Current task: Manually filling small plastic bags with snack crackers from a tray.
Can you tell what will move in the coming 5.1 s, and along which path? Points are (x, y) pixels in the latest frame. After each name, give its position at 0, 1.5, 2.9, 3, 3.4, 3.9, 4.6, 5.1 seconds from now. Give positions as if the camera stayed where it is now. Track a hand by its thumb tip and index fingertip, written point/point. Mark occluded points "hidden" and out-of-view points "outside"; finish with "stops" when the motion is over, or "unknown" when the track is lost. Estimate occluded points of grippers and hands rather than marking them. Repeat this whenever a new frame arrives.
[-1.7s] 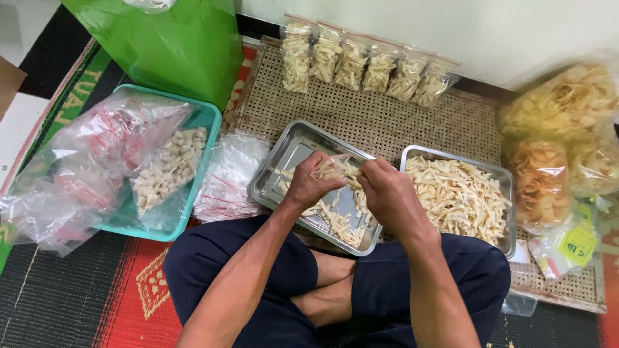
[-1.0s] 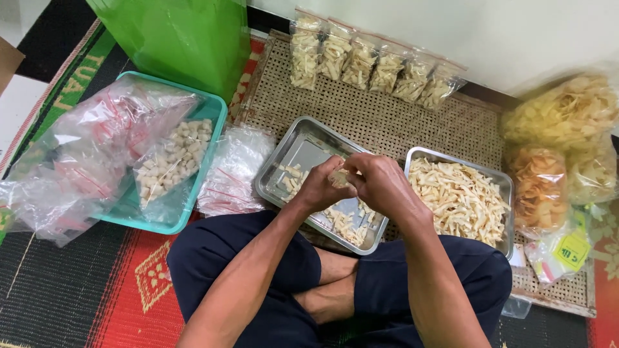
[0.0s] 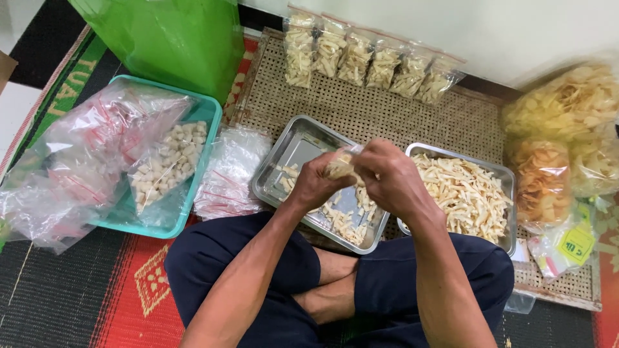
small clear zip bag of cracker sticks: (342, 165) (325, 165) (339, 176) (338, 177) (336, 179) (335, 178) (336, 179) (343, 169)
left hand: (362, 181)/(352, 161) (344, 168)/(334, 152) (337, 158)/(346, 177) (336, 159)/(346, 179) (324, 148)/(358, 162) (321, 145)/(353, 153) (318, 146)/(360, 169) (362, 194)/(343, 142)
right hand: (359, 167)/(358, 174) (353, 208)/(357, 202) (350, 174)/(337, 173) (350, 180)/(340, 184) (340, 169)/(331, 175) (344, 172)/(327, 161) (345, 157)/(341, 154) (359, 152)/(357, 154)

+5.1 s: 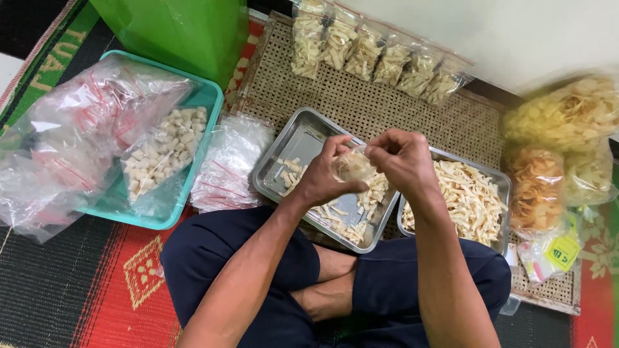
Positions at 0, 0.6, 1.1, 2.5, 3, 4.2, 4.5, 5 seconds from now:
small clear zip bag of cracker sticks: (353, 167) (319, 141) (335, 152) (341, 163) (344, 164) (360, 168) (356, 173) (355, 180)
left hand: (372, 195)/(353, 138) (351, 149)/(319, 121) (355, 165)/(332, 130) (360, 176)/(347, 145) (364, 179)/(349, 143) (367, 190)/(354, 174) (366, 172)/(353, 176) (352, 159)/(359, 161)
right hand: (370, 151)/(369, 153) (339, 190)/(341, 179) (327, 201)/(327, 198) (352, 167)/(348, 152) (356, 167)/(362, 163) (381, 150)/(381, 143) (370, 168)/(373, 167) (373, 169)/(376, 158)

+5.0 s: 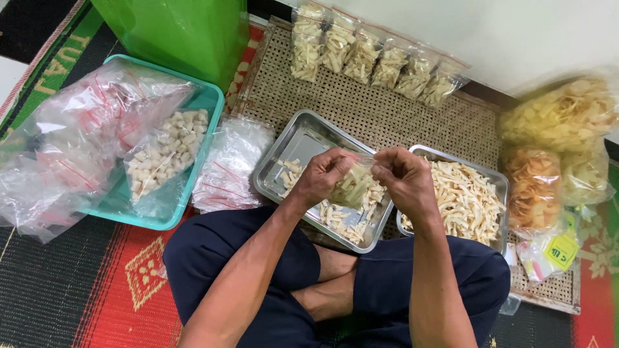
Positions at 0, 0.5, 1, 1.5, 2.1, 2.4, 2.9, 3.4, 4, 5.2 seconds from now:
small clear zip bag of cracker sticks: (355, 181) (355, 177) (344, 164) (336, 159) (338, 163) (344, 166) (346, 168) (348, 165) (367, 130) (366, 139)
left hand: (352, 160)/(359, 161) (345, 156)/(348, 158) (370, 178)/(334, 140) (351, 163)/(335, 145) (357, 177)/(333, 149) (361, 180)/(343, 151) (356, 181)/(342, 153) (369, 182)/(346, 146) (384, 155)/(370, 111) (371, 156)/(364, 128)
right hand: (372, 169)/(375, 159) (376, 167)/(377, 169) (362, 164)/(362, 168) (344, 204)/(346, 194) (339, 211)/(341, 200) (374, 186)/(382, 175) (359, 149)/(367, 133) (363, 164)/(358, 164) (400, 126)/(398, 119) (392, 132)/(390, 131)

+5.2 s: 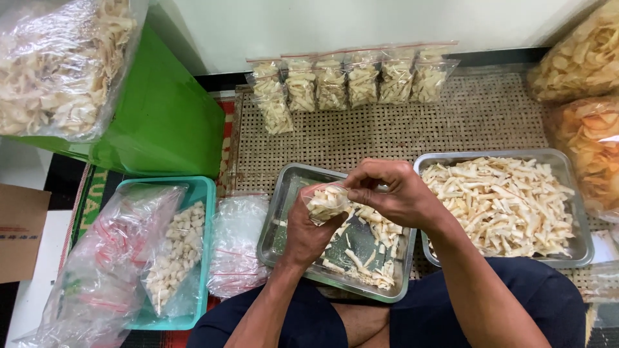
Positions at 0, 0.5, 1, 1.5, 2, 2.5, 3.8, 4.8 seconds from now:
small clear zip bag of cracker sticks: (327, 201) (329, 205) (333, 204) (343, 212) (345, 214) (338, 214) (360, 292) (353, 236)
left hand: (346, 211)/(328, 184) (347, 213)/(330, 189) (346, 213)/(333, 193) (349, 222)/(345, 200) (354, 224)/(348, 205) (355, 227)/(343, 198) (341, 273)/(349, 259) (326, 204)/(338, 203)
right hand: (345, 191)/(342, 191) (344, 203)/(338, 204) (347, 194)/(348, 195) (350, 200)/(353, 202) (339, 206)/(352, 209) (333, 213)/(342, 214) (379, 263)/(386, 284) (383, 207)/(392, 207)

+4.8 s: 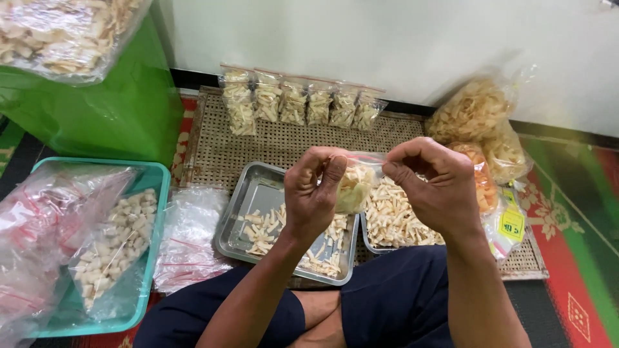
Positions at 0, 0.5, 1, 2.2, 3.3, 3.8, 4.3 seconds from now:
small clear zip bag of cracker sticks: (356, 183) (356, 188) (342, 191) (357, 206) (271, 103) (266, 108) (264, 109)
left hand: (340, 157)/(347, 158) (341, 165)/(339, 172) (336, 163)/(332, 168) (345, 191)/(337, 202) (269, 185)/(256, 174) (270, 183)/(258, 175) (270, 175)/(258, 170)
right hand: (379, 161)/(385, 160) (386, 161)/(388, 169) (363, 170)/(370, 176) (372, 199)/(375, 205) (288, 105)/(285, 104) (269, 130)/(275, 126) (304, 162)/(306, 151)

